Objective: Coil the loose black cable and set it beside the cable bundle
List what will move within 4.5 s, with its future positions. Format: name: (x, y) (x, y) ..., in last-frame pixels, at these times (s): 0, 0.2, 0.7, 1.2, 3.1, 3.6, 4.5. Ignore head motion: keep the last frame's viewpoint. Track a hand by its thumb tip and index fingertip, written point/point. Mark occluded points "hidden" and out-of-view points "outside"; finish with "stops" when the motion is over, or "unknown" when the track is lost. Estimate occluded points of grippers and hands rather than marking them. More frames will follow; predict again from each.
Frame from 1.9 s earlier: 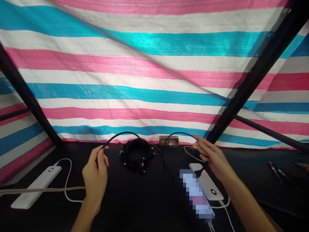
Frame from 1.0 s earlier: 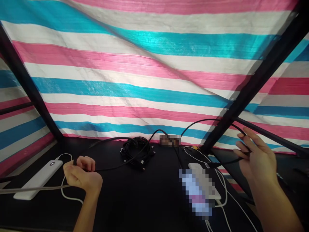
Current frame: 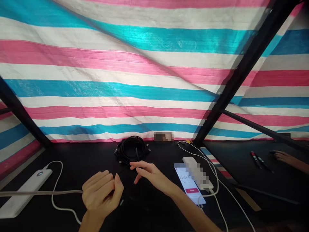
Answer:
loose black cable: (133, 177) (132, 177) (146, 181) (146, 182) (164, 149) (198, 156) (161, 169)
left hand: (117, 172)/(117, 193) (119, 176)/(118, 197) (149, 202)/(148, 183) (138, 176)/(139, 175) (128, 175)/(126, 173) (125, 166)/(125, 170) (118, 152)/(131, 145)
right hand: (136, 167)/(129, 164) (143, 167)/(141, 155) (147, 169)/(144, 162) (159, 176)/(150, 178) (205, 149)/(199, 137) (269, 150)/(250, 158) (196, 156)/(188, 160)

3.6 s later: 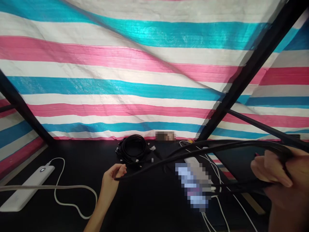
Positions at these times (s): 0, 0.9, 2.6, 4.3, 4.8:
loose black cable: (203, 158) (162, 170) (144, 169) (155, 182) (149, 182)
left hand: (126, 165)/(126, 169) (119, 151)/(132, 144) (127, 173)/(127, 169) (141, 182)/(141, 186) (132, 180)/(132, 186)
right hand: (283, 154)/(260, 161) (200, 157)/(192, 162) unknown

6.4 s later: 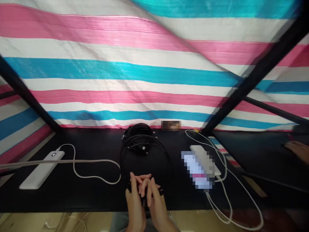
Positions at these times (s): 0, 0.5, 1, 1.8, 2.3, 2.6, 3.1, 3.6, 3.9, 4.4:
loose black cable: (146, 164) (145, 177) (153, 166) (153, 168) (155, 167) (147, 163) (153, 175) (158, 178) (164, 177) (165, 183)
left hand: (133, 173)/(142, 184) (159, 188)/(166, 193) (151, 172)/(155, 178) (139, 170)/(136, 173) (147, 176)/(140, 171) (141, 165)/(137, 161) (137, 167)/(125, 160) (135, 162)/(126, 158) (137, 166)/(144, 170) (140, 167)/(148, 167)
right hand: (151, 177)/(145, 197) (148, 195)/(147, 202) (163, 182)/(152, 190) (173, 169)/(164, 167) (178, 162)/(166, 159) (174, 171)/(160, 170) (167, 167)/(167, 158) (174, 166)/(170, 160) (178, 165)/(174, 160) (177, 172)/(174, 169)

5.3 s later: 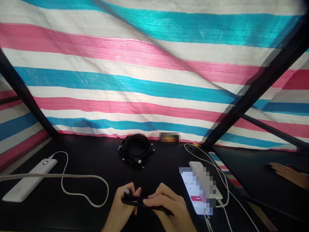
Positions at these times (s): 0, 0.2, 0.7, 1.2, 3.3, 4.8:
loose black cable: (145, 204) (140, 204) (139, 197) (166, 220) (138, 209) (108, 180)
left hand: (144, 187)/(132, 201) (147, 195)/(132, 205) (125, 171)/(116, 173) (139, 197)/(138, 187) unknown
right hand: (149, 202)/(141, 203) (144, 203)/(133, 200) (149, 200)/(146, 207) (197, 223)/(188, 210) (168, 206)/(160, 196) outside/(149, 210)

